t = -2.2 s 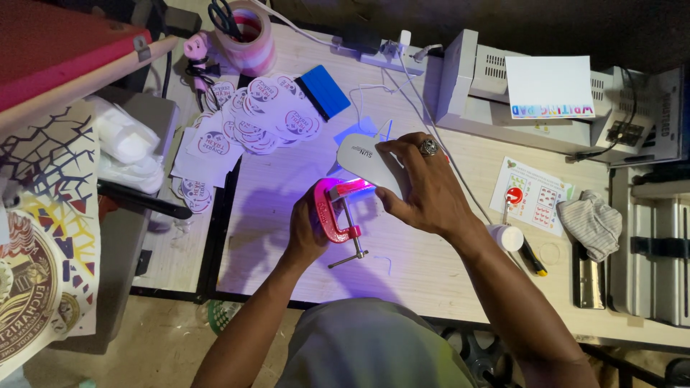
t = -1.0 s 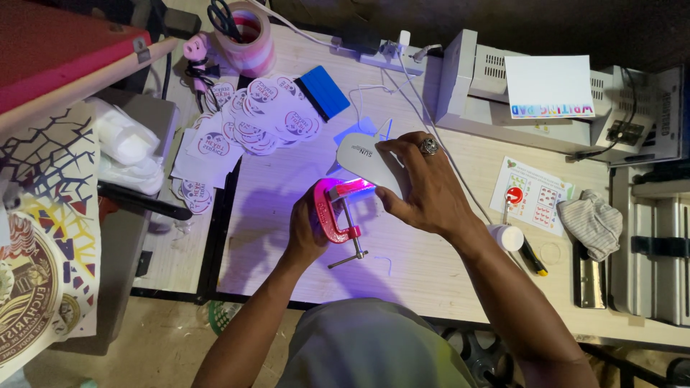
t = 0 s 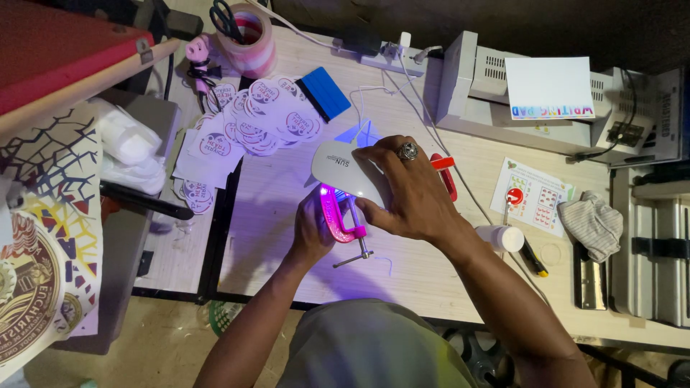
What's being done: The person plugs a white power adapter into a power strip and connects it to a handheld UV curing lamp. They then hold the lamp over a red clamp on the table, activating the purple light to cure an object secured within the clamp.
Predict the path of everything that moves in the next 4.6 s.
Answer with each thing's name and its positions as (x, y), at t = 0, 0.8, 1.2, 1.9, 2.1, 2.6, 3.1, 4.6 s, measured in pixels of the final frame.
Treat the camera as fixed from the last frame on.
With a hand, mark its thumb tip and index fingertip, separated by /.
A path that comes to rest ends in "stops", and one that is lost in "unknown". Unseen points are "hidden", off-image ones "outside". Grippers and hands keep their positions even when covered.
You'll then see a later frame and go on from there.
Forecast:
white handheld UV lamp: (351, 172) (346, 173) (352, 173) (370, 165) (372, 165) (375, 163) (376, 163) (358, 169)
red-edged pad with red C-clamps: (339, 198) (335, 201) (338, 197) (348, 189) (348, 189) (351, 188) (352, 188) (345, 193)
left hand: (348, 208)/(341, 200) (344, 205)/(339, 200) (345, 206)/(339, 200) (343, 206)/(334, 185) (343, 205)/(336, 186) (340, 206)/(336, 188) stops
right hand: (356, 203)/(363, 151) (352, 204)/(358, 152) (356, 203)/(361, 152) (375, 194)/(383, 144) (377, 193)/(386, 144) (380, 191)/(389, 143) (381, 190)/(390, 142) (362, 198)/(369, 150)

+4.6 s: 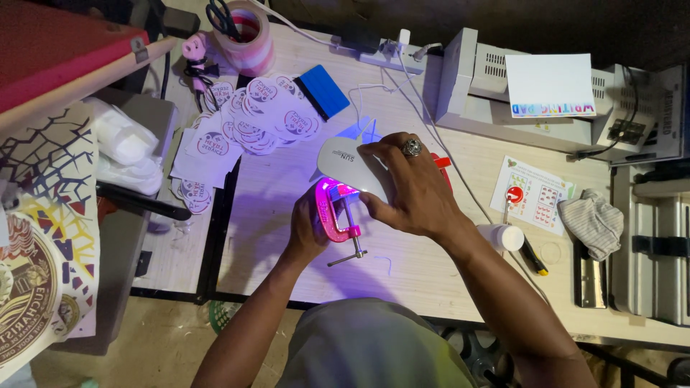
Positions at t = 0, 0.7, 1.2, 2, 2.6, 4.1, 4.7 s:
white handheld UV lamp: (357, 168) (364, 164) (382, 159) (392, 156) (405, 151) (435, 137) (435, 137)
red-edged pad with red C-clamps: (344, 192) (347, 188) (356, 185) (359, 184) (365, 183) (377, 182) (378, 180)
right hand: (361, 197)/(368, 148) (368, 195)/(376, 145) (387, 188)/(396, 139) (395, 182)/(407, 140) (405, 172)/(420, 136) (434, 150)/(447, 136) (443, 150)/(459, 128)

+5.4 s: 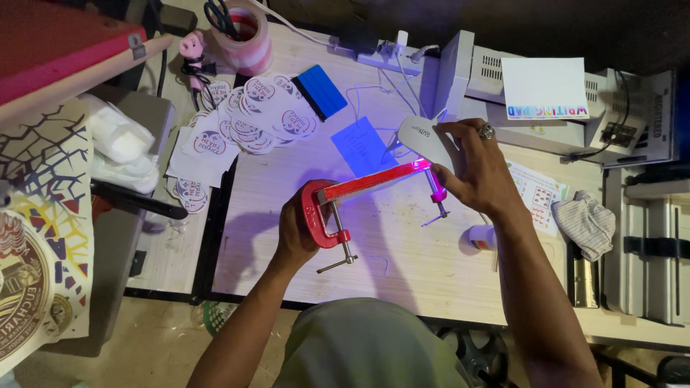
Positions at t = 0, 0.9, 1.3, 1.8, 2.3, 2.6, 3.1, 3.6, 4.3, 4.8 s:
white handheld UV lamp: (427, 144) (421, 149) (413, 150) (407, 153) (395, 157) (390, 156) (379, 160) (368, 163) (355, 172) (351, 174)
red-edged pad with red C-clamps: (373, 180) (374, 180) (371, 181) (368, 182) (363, 185) (362, 185) (357, 188) (351, 190) (340, 198) (337, 200)
right hand: (434, 168)/(444, 127) (426, 172)/(437, 127) (416, 178)/(428, 131) (408, 181)/(422, 134) (398, 185)/(411, 134) (393, 185)/(406, 135) (385, 189)/(396, 138) (374, 195)/(382, 141) (361, 204)/(367, 149) (359, 208)/(363, 152)

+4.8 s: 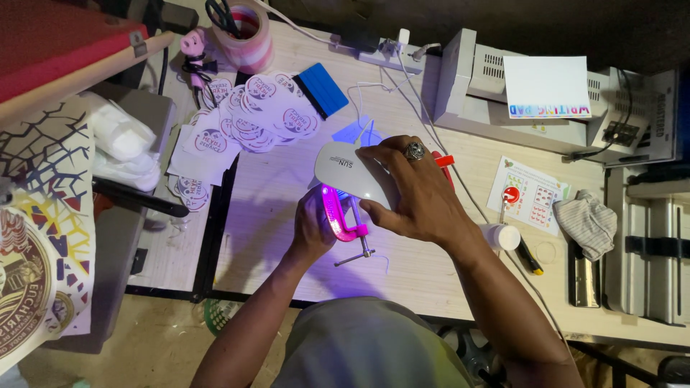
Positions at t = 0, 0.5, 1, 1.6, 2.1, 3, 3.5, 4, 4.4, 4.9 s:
white handheld UV lamp: (354, 172) (353, 172) (344, 177) (346, 177) (348, 176) (360, 168) (372, 162) (381, 158) (382, 157) (376, 158)
red-edged pad with red C-clamps: (340, 199) (339, 199) (335, 206) (335, 206) (335, 204) (344, 191) (350, 187) stops
left hand: (347, 205)/(339, 201) (346, 204)/(340, 200) (345, 208)/(342, 202) (345, 208)/(342, 201) (345, 206)/(339, 199) (344, 205)/(336, 193) (340, 206)/(334, 184) stops
right hand: (362, 207)/(366, 151) (360, 206)/(366, 151) (352, 210)/(357, 154) (352, 209)/(359, 154) (354, 209)/(360, 153) (365, 201)/(373, 146) (377, 192)/(386, 139) (386, 187)/(398, 137) (386, 185)/(399, 136) (380, 186)/(393, 136)

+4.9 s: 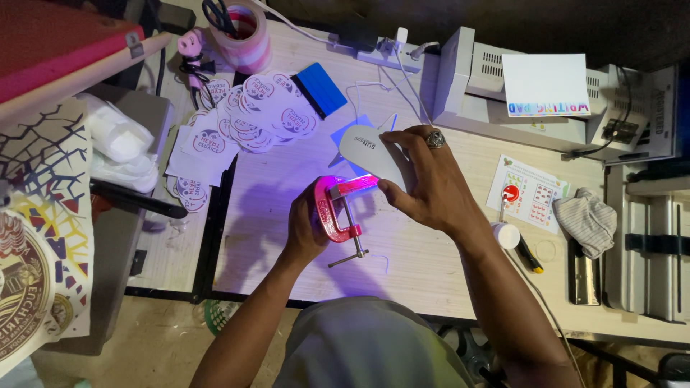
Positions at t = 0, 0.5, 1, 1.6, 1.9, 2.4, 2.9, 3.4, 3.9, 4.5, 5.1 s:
white handheld UV lamp: (374, 157) (360, 163) (347, 170) (370, 159) (386, 153) (398, 149) (398, 149) (394, 151) (387, 155) stops
red-edged pad with red C-clamps: (353, 185) (346, 189) (336, 195) (349, 185) (358, 183) (363, 181) (363, 181) stops
left hand: (340, 205)/(332, 184) (341, 206)/(333, 185) (343, 206)/(336, 198) (337, 205)/(331, 184) stops
right hand: (378, 186)/(391, 135) (365, 194)/(376, 139) (354, 202)/(361, 147) (375, 190)/(385, 137) (390, 179)/(402, 133) (400, 171)/(413, 131) (399, 170)/(413, 131) (397, 177)/(409, 134) (390, 181)/(403, 138) stops

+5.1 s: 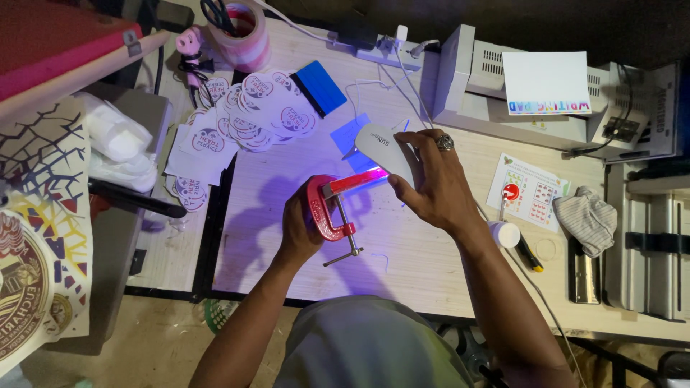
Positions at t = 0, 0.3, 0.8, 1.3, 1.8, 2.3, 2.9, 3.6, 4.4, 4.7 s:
white handheld UV lamp: (388, 153) (389, 153) (389, 155) (389, 151) (388, 152) (388, 151) (399, 147) (430, 138) (432, 141) (427, 146)
red-edged pad with red C-clamps: (358, 180) (358, 180) (358, 180) (358, 179) (358, 179) (358, 178) (362, 179) (373, 177) stops
right hand: (390, 180)/(402, 137) (392, 179)/(404, 136) (391, 182)/(404, 137) (390, 173)/(402, 134) (390, 174)/(402, 135) (391, 174)/(402, 134) (400, 169)/(412, 134) (430, 157)/(443, 127) (440, 165)/(449, 126) (431, 173)/(442, 129)

